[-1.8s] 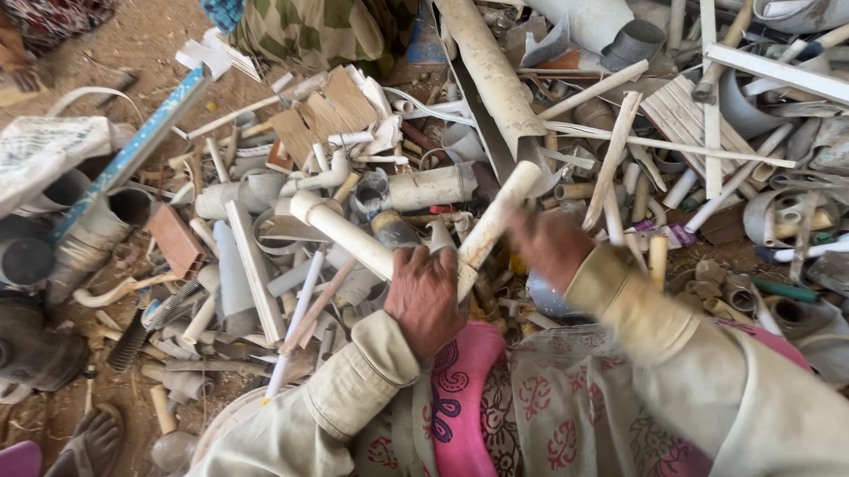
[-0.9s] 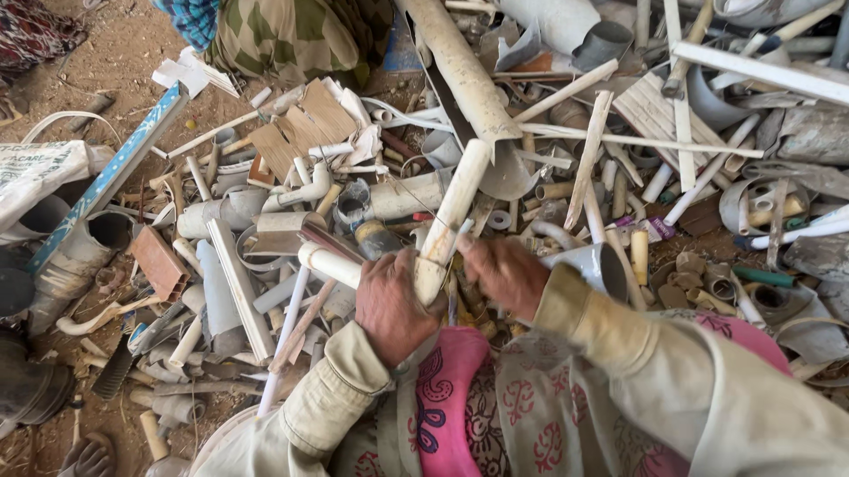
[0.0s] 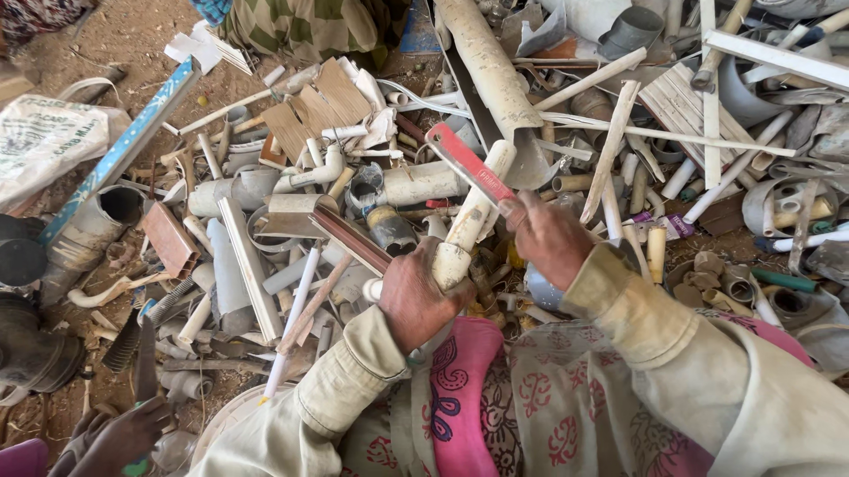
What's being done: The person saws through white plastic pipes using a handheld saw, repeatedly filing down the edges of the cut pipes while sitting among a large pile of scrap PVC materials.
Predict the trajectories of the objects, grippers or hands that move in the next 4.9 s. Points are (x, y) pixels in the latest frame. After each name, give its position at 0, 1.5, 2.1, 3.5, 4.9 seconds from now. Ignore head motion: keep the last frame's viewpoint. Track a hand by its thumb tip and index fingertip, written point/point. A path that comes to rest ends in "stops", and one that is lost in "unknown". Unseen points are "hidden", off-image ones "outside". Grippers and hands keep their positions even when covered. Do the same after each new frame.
white L-shaped pipe with elbow joint: (454, 254) (453, 236) (499, 274) (353, 327) (399, 327)
red saw blade with handle: (478, 170) (502, 163) (586, 190) (553, 224) (489, 242)
short wide gray pipe section: (550, 289) (550, 289) (550, 289) (495, 284) (449, 291)
left hand: (468, 288)/(444, 267) (473, 263)/(435, 222) (499, 296)/(491, 292) (369, 365)/(357, 360) (404, 364)/(385, 344)
right hand: (503, 207)/(508, 200) (522, 193)/(515, 198) (590, 220)/(582, 245) (551, 256)/(550, 264) (478, 263)/(480, 265)

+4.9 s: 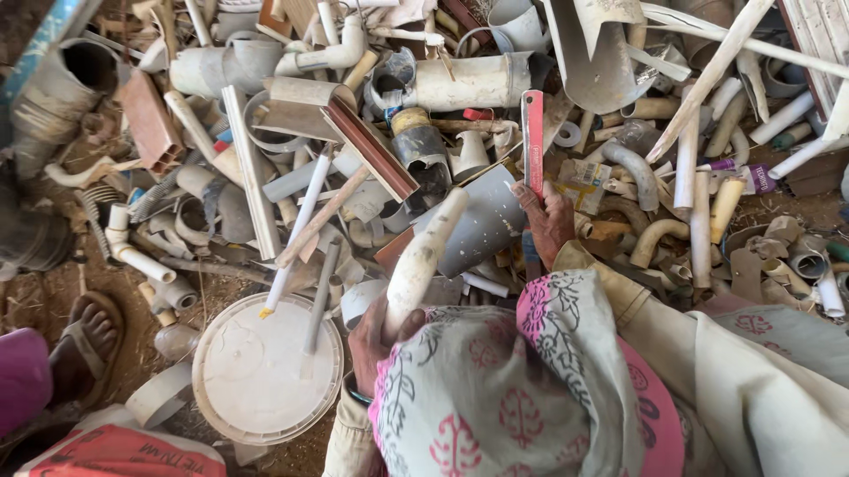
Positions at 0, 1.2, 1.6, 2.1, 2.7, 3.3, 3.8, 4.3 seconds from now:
white L-shaped pipe with elbow joint: (417, 265) (424, 256) (438, 249) (445, 247) (445, 257) (462, 264) (546, 254) (542, 243)
red saw blade with handle: (533, 162) (521, 165) (525, 188) (515, 192) (515, 190) (607, 151) (688, 182) (647, 201)
short wide gray pipe section: (478, 221) (477, 222) (473, 234) (470, 240) (464, 245) (525, 214) (598, 221) (583, 222)
left hand: (421, 311)/(398, 283) (440, 301)/(421, 274) (460, 281)/(441, 254) (463, 268)/(446, 250) (468, 278)/(449, 256) (469, 298)/(451, 261) (550, 288)/(535, 249) (546, 273)/(536, 241)
right hand: (517, 188)/(516, 189) (511, 196)/(514, 201) (511, 216)/(515, 219) (514, 226)/(515, 231) (511, 214)/(525, 212) (573, 192)/(576, 202) (664, 209)/(673, 218) (609, 234)/(631, 237)

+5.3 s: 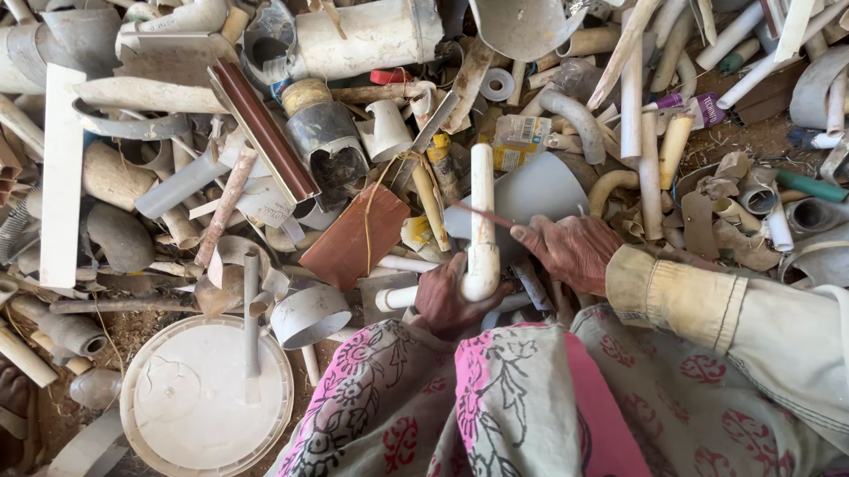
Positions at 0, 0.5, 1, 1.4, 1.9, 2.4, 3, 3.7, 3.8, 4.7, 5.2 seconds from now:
white L-shaped pipe with elbow joint: (483, 254) (441, 255) (450, 227) (484, 182) (483, 184) (463, 215) (477, 214) (478, 211) (477, 218) (474, 218) (471, 216)
red saw blade with handle: (497, 219) (575, 125) (549, 98) (642, 115) (650, 98) (584, 169) (490, 207) (477, 204) (477, 203) (476, 198) (475, 195)
short wide gray pipe section: (527, 201) (509, 208) (506, 183) (548, 140) (537, 157) stops
left hand: (506, 293)/(475, 266) (498, 284)/(478, 247) (442, 272)/(438, 224) (490, 237)/(490, 198) (488, 223)/(484, 194) (477, 263)/(462, 240) (484, 261)/(471, 246) (483, 259)/(473, 237) (483, 265)/(473, 244) (479, 262)/(475, 240) (475, 262)/(470, 241)
right hand: (533, 247)/(520, 225) (572, 156)/(587, 177) (543, 151)/(543, 159) (607, 146)/(596, 156) (649, 141)/(647, 151) (606, 229)/(596, 235) (548, 245)/(550, 234) (539, 234)/(545, 239) (555, 211)/(560, 212) (564, 232)/(559, 230) (542, 250)/(543, 246)

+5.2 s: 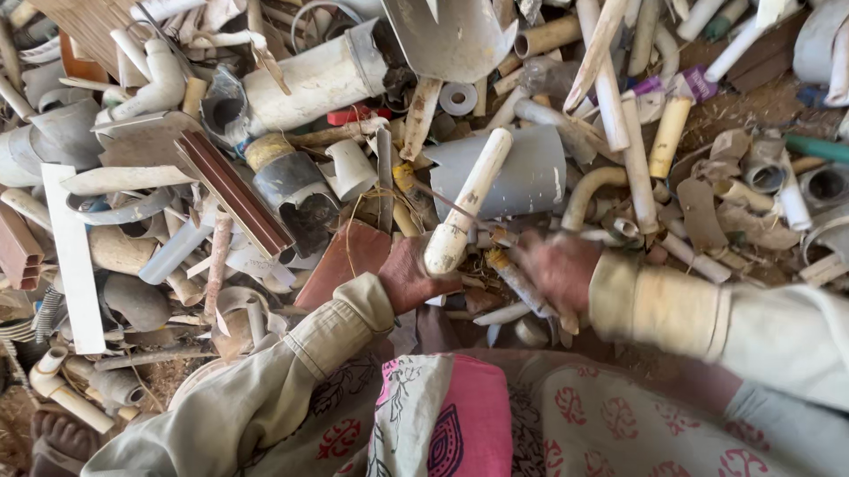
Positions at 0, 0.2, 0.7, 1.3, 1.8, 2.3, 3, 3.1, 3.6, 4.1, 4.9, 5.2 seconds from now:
red saw blade with handle: (462, 212) hidden hidden hidden (494, 171) (464, 238) (478, 193) (470, 196) (460, 191) (497, 159) (489, 143) (487, 147)
right hand: (534, 259)/(536, 254) (547, 228)/(555, 229) (549, 236)/(552, 230) (554, 228)/(561, 236) (549, 206)/(569, 228) (515, 253)/(517, 241) (522, 224)/(516, 222) (515, 222)/(518, 237) (511, 224)/(516, 214) (520, 188)/(542, 193) (512, 186)/(533, 201) (530, 202)/(509, 175)

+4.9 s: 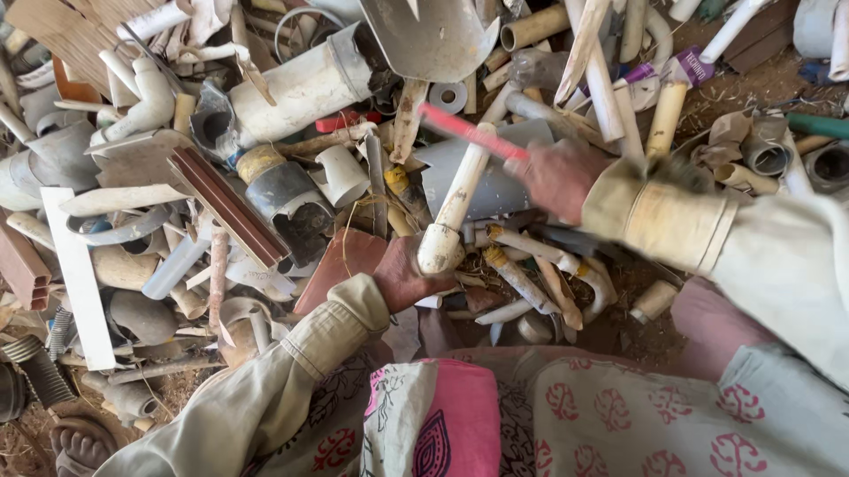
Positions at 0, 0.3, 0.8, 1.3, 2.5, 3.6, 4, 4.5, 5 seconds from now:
red saw blade with handle: (478, 135) (478, 139) (453, 179) (452, 183) (478, 150) (442, 211) (477, 143) (435, 207) (465, 143)
right hand: (504, 177)/(527, 191) (525, 192)/(501, 166) (501, 199)/(526, 211) (490, 215)/(508, 218) (505, 180)/(533, 187) (492, 215)/(480, 196) (506, 197)/(500, 187) (500, 210)/(485, 188) (490, 202)/(499, 186)

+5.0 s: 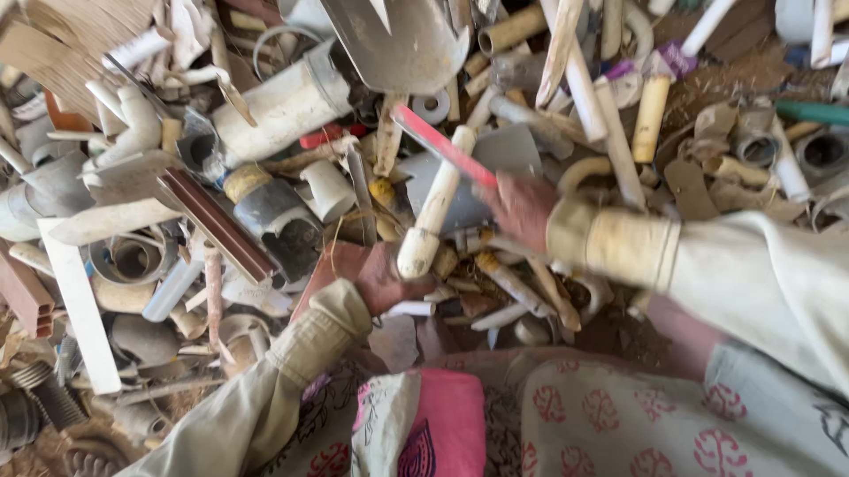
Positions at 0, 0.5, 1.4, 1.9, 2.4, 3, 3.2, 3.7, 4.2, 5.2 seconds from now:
white L-shaped pipe with elbow joint: (422, 242) (423, 240) (418, 240) (413, 233) (415, 230) (412, 231) (412, 234) (417, 234) (409, 222) (385, 306)
red saw blade with handle: (448, 150) (432, 210) (458, 188) (463, 186) (448, 213) (476, 170) (484, 181) (448, 227) (448, 207) (356, 226)
left hand: (431, 290)/(434, 272) (432, 285)/(432, 271) (427, 284)/(426, 269) (424, 273)/(421, 259) (425, 274)/(419, 252) (424, 274)/(420, 257) (425, 275)/(423, 259) (431, 278)/(431, 253) (423, 263)/(410, 241) (399, 365)/(363, 322)
right hand: (476, 206)/(485, 190) (467, 238)/(477, 231) (486, 226)/(488, 235) (492, 235)/(509, 231) (485, 237)/(484, 228) (502, 222)/(508, 227) (507, 232)/(508, 239) (506, 270)/(510, 242) (499, 254)/(500, 225) (443, 262)/(457, 252)

